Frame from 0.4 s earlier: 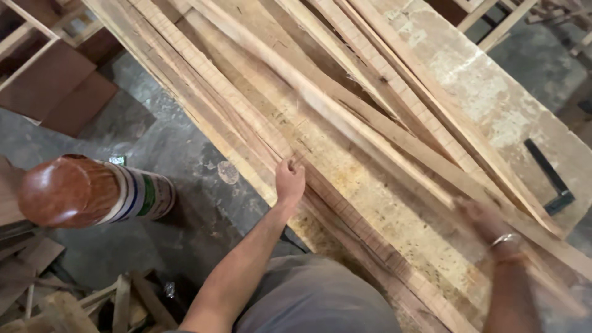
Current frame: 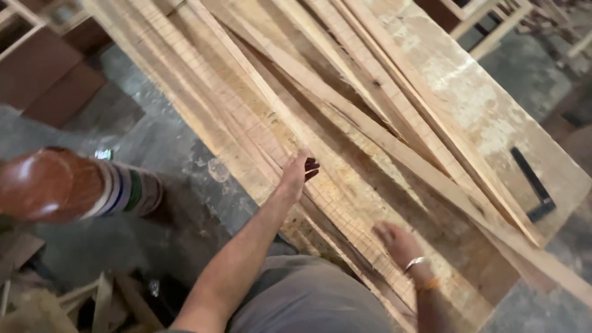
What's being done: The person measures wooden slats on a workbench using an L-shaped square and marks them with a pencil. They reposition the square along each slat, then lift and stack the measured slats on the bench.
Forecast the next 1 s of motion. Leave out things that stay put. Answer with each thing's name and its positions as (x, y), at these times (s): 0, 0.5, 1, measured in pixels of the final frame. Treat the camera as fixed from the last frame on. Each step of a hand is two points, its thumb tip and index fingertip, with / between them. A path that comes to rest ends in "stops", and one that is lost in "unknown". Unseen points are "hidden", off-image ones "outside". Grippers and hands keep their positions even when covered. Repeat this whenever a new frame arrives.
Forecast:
long pale wooden slat: (285, 118) (263, 130) (249, 146)
left hand: (305, 150)/(309, 154) (303, 164)/(307, 165) (296, 182)/(302, 186)
right hand: (377, 230)/(379, 224) (359, 262)/(378, 250) (362, 269)/(375, 257)

